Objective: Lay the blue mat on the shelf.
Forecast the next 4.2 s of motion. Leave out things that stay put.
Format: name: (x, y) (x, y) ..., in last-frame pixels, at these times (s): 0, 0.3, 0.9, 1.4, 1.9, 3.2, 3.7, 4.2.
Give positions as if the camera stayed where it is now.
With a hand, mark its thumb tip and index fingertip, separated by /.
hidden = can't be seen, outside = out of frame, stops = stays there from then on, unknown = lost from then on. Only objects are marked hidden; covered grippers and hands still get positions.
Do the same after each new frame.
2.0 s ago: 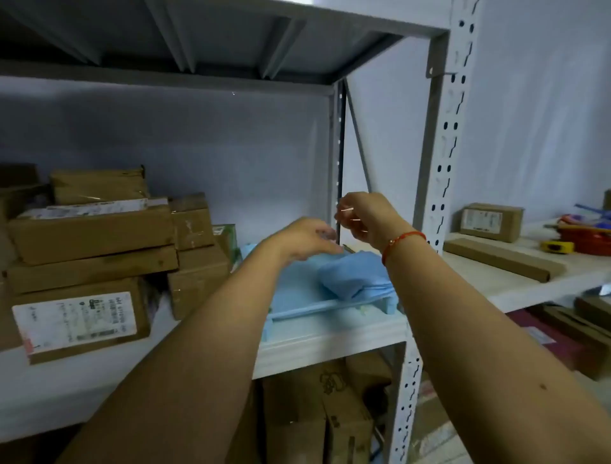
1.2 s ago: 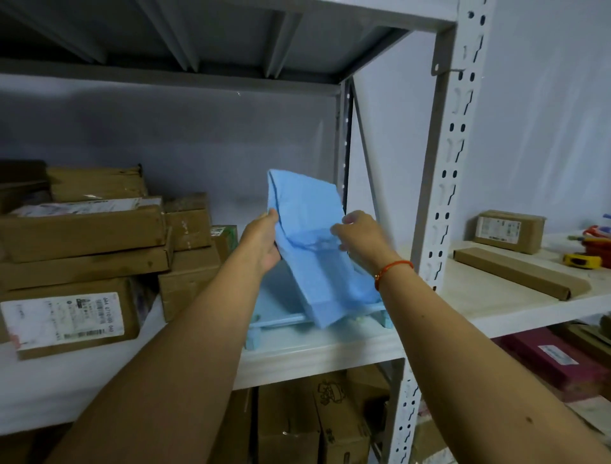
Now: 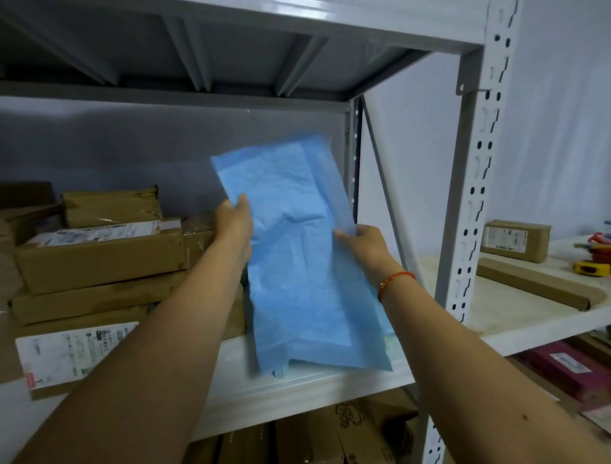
blue mat with white padded side: (298, 254) (318, 261) (303, 272) (280, 285) (312, 268) (316, 280) (352, 306) (339, 310)
left hand: (243, 194)/(247, 194) (270, 207)/(256, 220) (252, 224)/(254, 223) (238, 225)/(234, 219) (264, 212)/(262, 202) (339, 247)/(324, 252) (328, 306)/(303, 311) (295, 298)/(276, 292)
right hand: (333, 231)/(337, 239) (357, 228)/(357, 235) (330, 241)/(323, 243) (278, 302)/(290, 303) (337, 235)/(334, 218) (330, 245)/(335, 239) (347, 251)/(369, 287) (351, 295)/(355, 294)

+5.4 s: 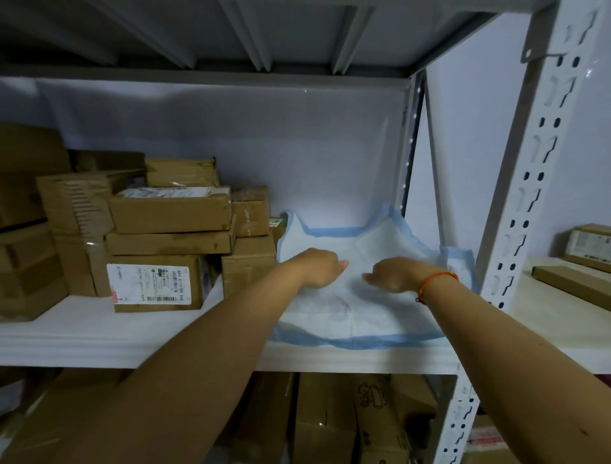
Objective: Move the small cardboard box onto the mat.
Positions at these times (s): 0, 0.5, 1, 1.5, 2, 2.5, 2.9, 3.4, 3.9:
blue mat with white padded side: (358, 292) (337, 268) stops
long narrow cardboard box with top label: (172, 209) (172, 209) (193, 211) (300, 168) (314, 220) (316, 236) (312, 237) (322, 247) (322, 247)
flat wide cardboard box: (172, 242) (172, 242) (172, 242) (172, 242) (186, 219) (187, 219) (196, 196) (226, 196) (302, 179)
left hand: (345, 257)/(331, 268) (178, 114)/(195, 142) (130, 135)/(150, 156) (228, 149)/(233, 159) (211, 248)/(233, 212) (209, 248)/(229, 212) (228, 231)/(248, 182) (279, 237)/(296, 178) (310, 225)/(314, 167)
right hand: (362, 272)/(376, 279) (209, 194)/(236, 180) (200, 211)/(207, 184) (312, 155)/(329, 167) (306, 219)/(342, 217) (298, 243)/(337, 236) (309, 217)/(330, 226) (286, 181)/(285, 192) (345, 185)/(350, 188)

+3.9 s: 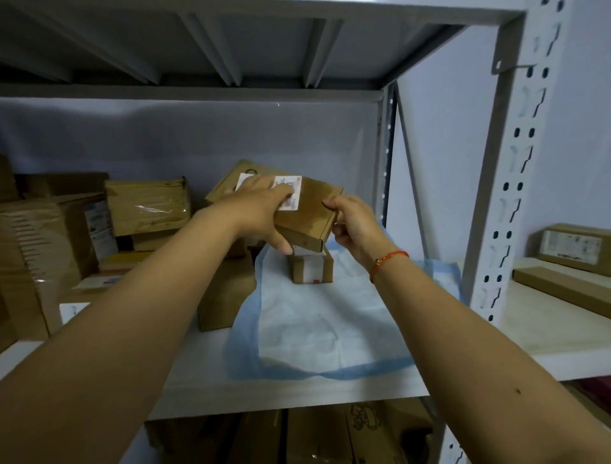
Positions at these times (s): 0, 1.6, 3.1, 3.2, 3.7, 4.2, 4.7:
flat wide cardboard box: (279, 206) (332, 250) (315, 268) stops
yellowish taped cardboard box with top label: (148, 205) (132, 205) (299, 231) (318, 243) (336, 284) (331, 287) (331, 287)
small brown box with clear tape: (218, 234) (218, 234) hidden hidden hidden (224, 232) (227, 218)
left hand: (292, 247)/(293, 185) (178, 210)/(187, 188) (268, 199)/(256, 174) (262, 191)/(250, 172) (251, 207)/(244, 196) (214, 223)/(198, 214) (250, 221)/(213, 209)
right hand: (326, 202)/(331, 205) (365, 251)/(386, 256) (324, 207)/(309, 220) (339, 219)/(327, 231) (357, 252)/(350, 274) (367, 236)/(371, 249) (299, 208)/(309, 213)

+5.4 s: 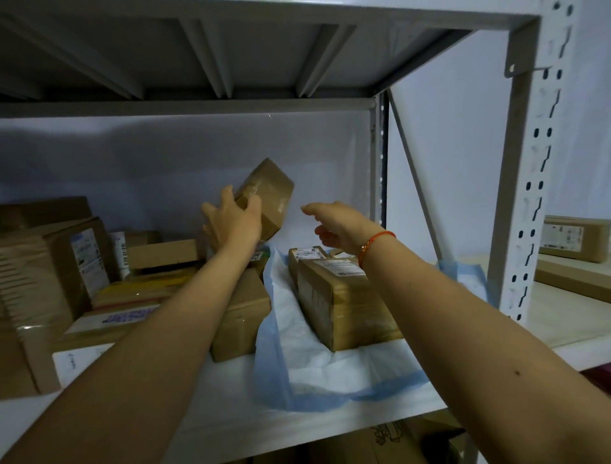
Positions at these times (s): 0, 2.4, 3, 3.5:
small brown box with clear tape: (264, 198) (437, 308) (421, 268) (421, 268)
plain brown cardboard box: (242, 316) (242, 316) (237, 305) (249, 202)
left hand: (250, 193)/(229, 184) (231, 238)/(223, 242) (274, 274)/(245, 268) (270, 210)/(235, 181)
right hand: (303, 207)/(313, 217) (403, 234)/(414, 224) (319, 228)/(333, 228) (269, 185)/(276, 217)

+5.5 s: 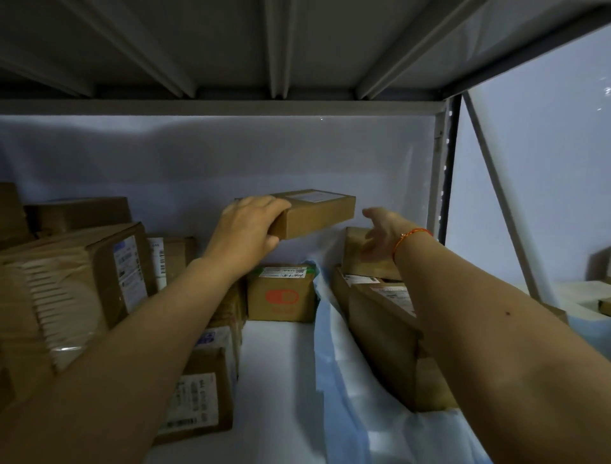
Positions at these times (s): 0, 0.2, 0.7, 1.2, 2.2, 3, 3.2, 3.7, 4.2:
slim cardboard box with label: (304, 211) (319, 208) (374, 213) (400, 259) (384, 270) (393, 269) stops
box with red logo and green tape: (282, 293) (282, 293) (282, 293) (282, 293) (285, 292) (288, 292) (283, 251) (355, 210) (391, 234)
left hand: (276, 234)/(289, 202) (290, 238)/(304, 201) (300, 232)/(297, 193) (271, 252)/(261, 235) (287, 302)/(292, 272) (300, 291)/(293, 259) (293, 258)/(283, 215) (370, 211)/(352, 159) (267, 227)/(242, 198)
right hand: (363, 211)/(365, 234) (352, 182)/(352, 221) (393, 196)/(392, 212) (399, 247)/(419, 255) (406, 253)/(405, 252) (395, 238)/(394, 241) (374, 230)/(377, 237) (371, 184)/(375, 198) (409, 209)/(410, 221)

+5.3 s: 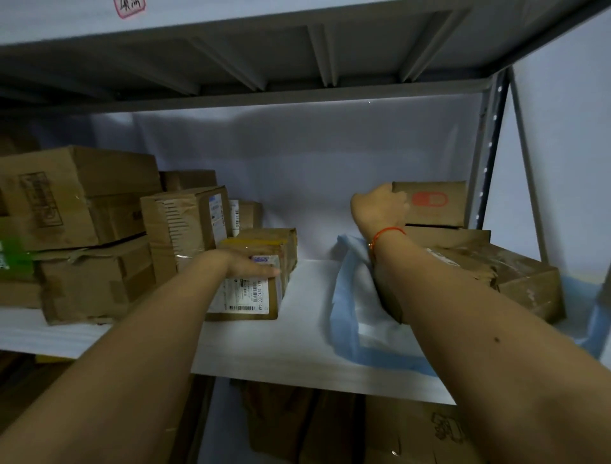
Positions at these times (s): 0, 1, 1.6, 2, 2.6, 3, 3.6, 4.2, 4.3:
box with large white shipping label: (246, 287) (298, 217) (441, 191) (441, 223) (452, 224) (452, 224) (452, 224) (452, 224) hidden
box with red print and yellow tape: (265, 244) (265, 244) (265, 244) (265, 244) (259, 262) (263, 263) (274, 237) (394, 198) (418, 204)
left hand: (287, 273)/(264, 265) (295, 169)/(279, 186) (338, 199)/(324, 199) (339, 213)/(322, 210) (292, 233)/(262, 228) (287, 271)/(264, 233) (284, 237)/(282, 202) (317, 124)/(320, 139) (319, 136)/(321, 150)
right hand: (365, 195)/(383, 193) (307, 226)/(325, 203) (438, 194)/(487, 189) (449, 223)/(484, 219) (490, 219)/(530, 196) (347, 193)/(353, 178) (289, 253)/(303, 217) (412, 200)/(434, 181) (435, 207)/(457, 189)

